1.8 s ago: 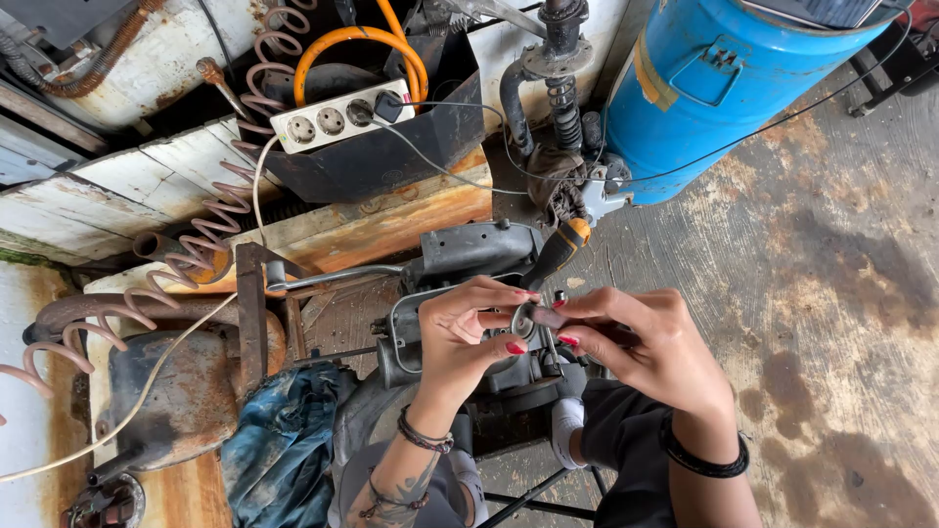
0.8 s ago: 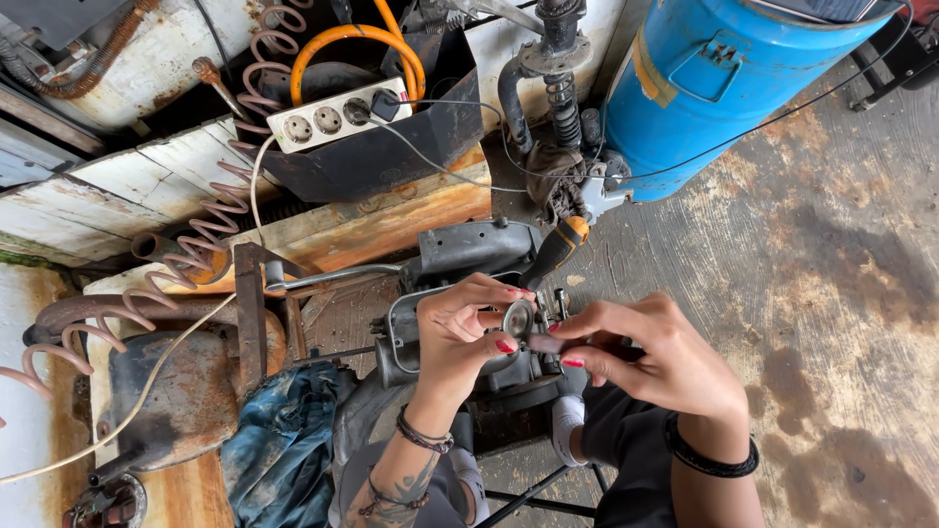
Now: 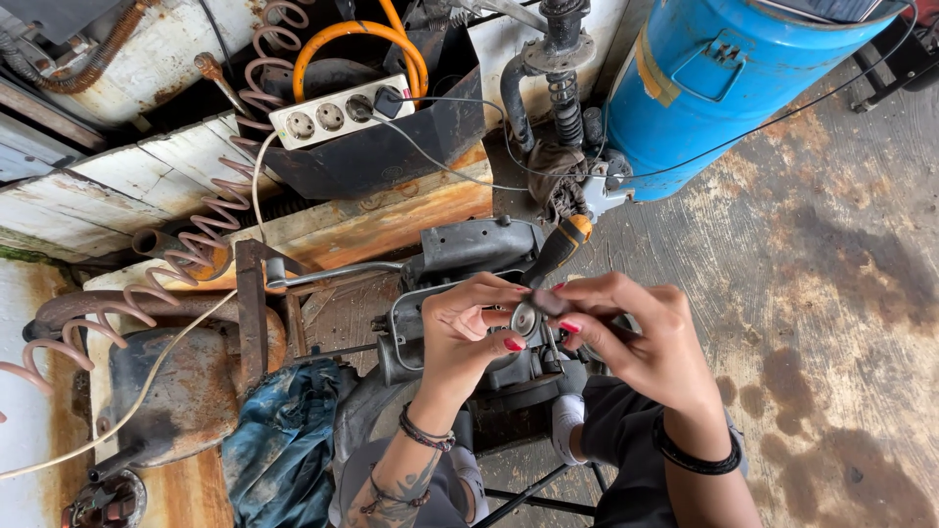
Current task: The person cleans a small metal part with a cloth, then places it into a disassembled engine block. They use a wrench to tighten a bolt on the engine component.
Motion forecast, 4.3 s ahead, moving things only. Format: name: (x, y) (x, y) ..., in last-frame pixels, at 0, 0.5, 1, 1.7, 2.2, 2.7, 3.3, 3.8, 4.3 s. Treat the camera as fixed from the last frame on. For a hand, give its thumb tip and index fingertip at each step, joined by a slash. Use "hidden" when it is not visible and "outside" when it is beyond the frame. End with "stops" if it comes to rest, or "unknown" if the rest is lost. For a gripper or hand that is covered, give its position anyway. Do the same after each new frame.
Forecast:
folded dark abrasive cloth: (550, 302) (536, 338) (553, 308) (542, 330) (548, 317) (550, 318) (546, 316) (553, 304) (537, 324)
right hand: (563, 321)/(556, 299) (553, 348)/(539, 329) (573, 322)/(565, 303) (562, 343)/(550, 332) (566, 334)/(556, 310) (567, 335)/(555, 313) (562, 336)/(553, 311) (568, 323)/(564, 297) (551, 340)/(544, 320)

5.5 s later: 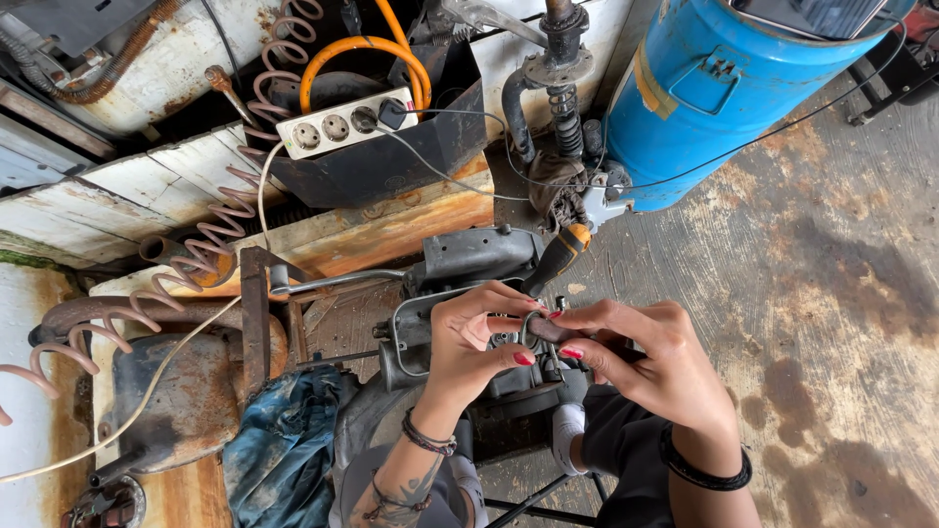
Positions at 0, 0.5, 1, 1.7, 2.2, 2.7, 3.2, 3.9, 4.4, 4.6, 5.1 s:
small round metal cap: (533, 329) (529, 327) (523, 322) (544, 322) (547, 354) (540, 367) (520, 329) (501, 320) (524, 335) (522, 330) (507, 327)
folded dark abrasive cloth: (549, 330) (556, 341) (587, 338) (609, 320) (610, 325) (588, 324) (535, 342) (530, 342) (548, 325) (538, 355) (538, 332)
left hand: (540, 357)/(533, 305) (534, 352)/(533, 305) (532, 337)/(528, 298) (538, 329)/(546, 322) (544, 378)/(553, 307) (536, 405)/(550, 340) (518, 357)/(520, 306) (510, 343)/(502, 300) (521, 361)/(521, 316) (519, 360)/(522, 314) (505, 352)/(504, 306)
right hand: (567, 345)/(552, 325) (575, 354)/(564, 343) (536, 375)/(540, 320) (561, 322)/(568, 316) (561, 339)/(563, 344) (551, 348)/(554, 355) (552, 359)/(544, 338) (537, 359)/(542, 340) (559, 345)/(567, 330) (546, 374)/(552, 352) (550, 352)/(558, 333)

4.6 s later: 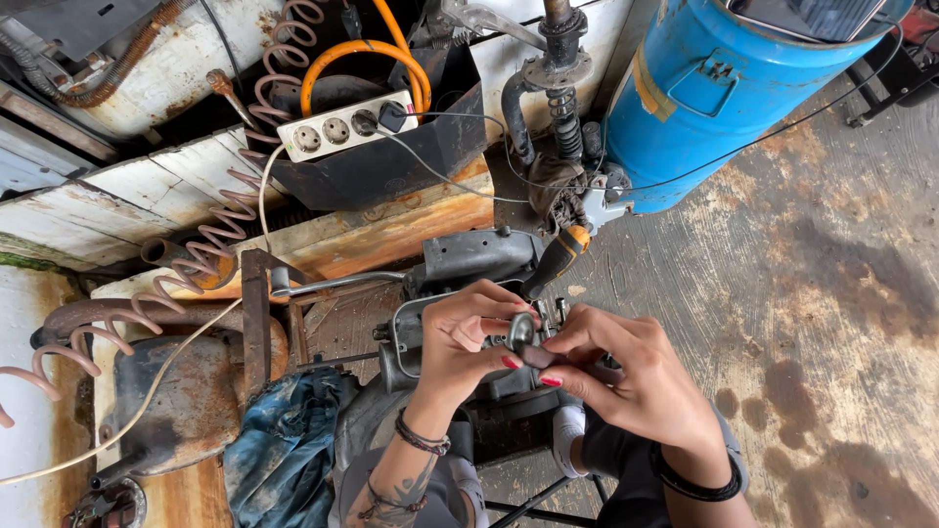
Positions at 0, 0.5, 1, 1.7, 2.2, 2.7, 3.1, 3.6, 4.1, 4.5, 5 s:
small round metal cap: (521, 331) (506, 329) (527, 337) (518, 330) (520, 331) (522, 334) (520, 335) (510, 328) (521, 341) (514, 335) (498, 324)
folded dark abrasive cloth: (537, 356) (537, 333) (543, 330) (548, 334) (544, 339) (557, 324) (552, 319) (542, 343) (544, 335) (540, 336) (608, 248)
left hand: (518, 362)/(521, 315) (504, 354)/(504, 307) (527, 361)/(529, 315) (516, 351)/(520, 311) (518, 354)/(522, 310) (518, 358)/(523, 312) (514, 358)/(520, 312) (506, 352)/(510, 306) (519, 370)/(522, 321) (513, 360)/(514, 316) (498, 339)/(507, 305)
right hand: (545, 375)/(551, 353) (549, 353)/(558, 334) (550, 350)/(556, 333) (553, 352)/(564, 338) (553, 359)/(560, 337) (567, 346)/(564, 324) (562, 335)/(560, 325) (556, 357)/(555, 339) (548, 354)/(557, 334) (552, 355)/(559, 337) (606, 266)/(614, 245)

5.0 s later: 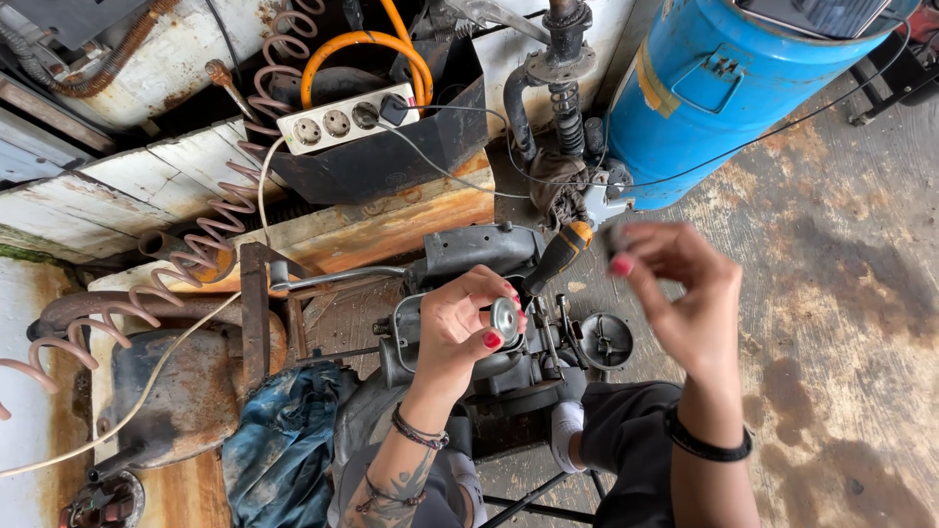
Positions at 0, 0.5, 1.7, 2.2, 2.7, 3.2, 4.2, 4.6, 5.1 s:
small round metal cap: (503, 320) (487, 296) (501, 298) (513, 295) (564, 285) (569, 285) (569, 286) (672, 290) (608, 357)
folded dark abrasive cloth: (615, 243) (605, 276) hidden hidden hidden hidden hidden hidden hidden
left hand: (504, 334)/(512, 300) (480, 309)/(493, 278) (495, 313)/(517, 273) (511, 310)/(527, 268) (579, 295)/(572, 259) (582, 299)/(569, 260) (584, 305)/(558, 291) (534, 283)/(525, 290) (500, 295)/(503, 291)
right hand: (613, 261)/(621, 240) (598, 273)/(616, 266) (603, 265)/(604, 262) (636, 244)/(632, 245) (606, 273)/(585, 271) (580, 275)/(580, 259) (569, 276)/(581, 268) (678, 284)/(676, 273) (612, 353)/(607, 349)

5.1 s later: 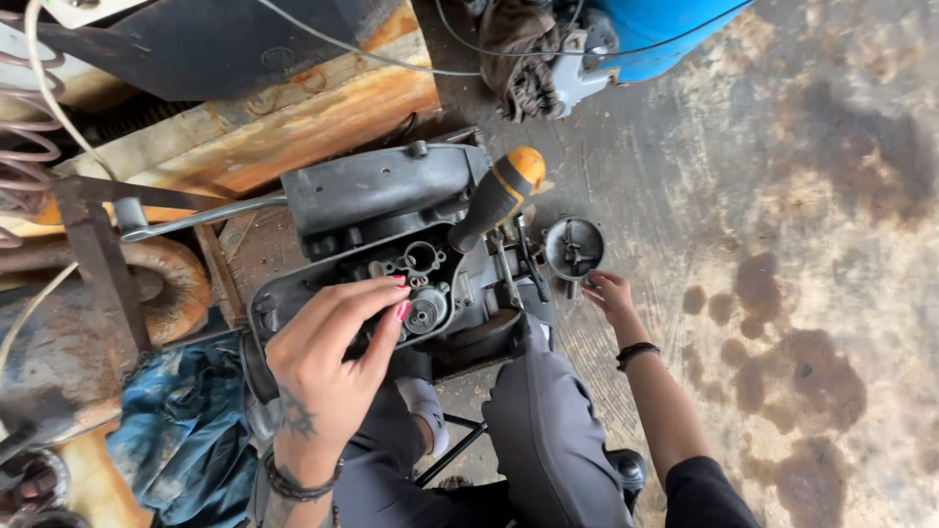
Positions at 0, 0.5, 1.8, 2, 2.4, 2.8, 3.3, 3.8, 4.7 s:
small silver wrench: hidden hidden hidden hidden hidden hidden hidden (604, 246) (432, 339)
left hand: (400, 297)/(407, 288) (356, 288)/(360, 278) (397, 345)/(390, 323) (398, 339)/(393, 328) (405, 341)/(400, 334) (411, 339)/(405, 329) (411, 344)/(409, 339) (404, 340)/(407, 334) (371, 323)/(385, 301)
right hand: (594, 277)/(589, 272) (583, 282)/(573, 270) (570, 190)/(577, 165) (542, 205)/(548, 179) (608, 208)/(599, 206) (509, 283)/(527, 282) (509, 276)/(525, 274) (602, 260)/(594, 255) (455, 362)/(445, 342)

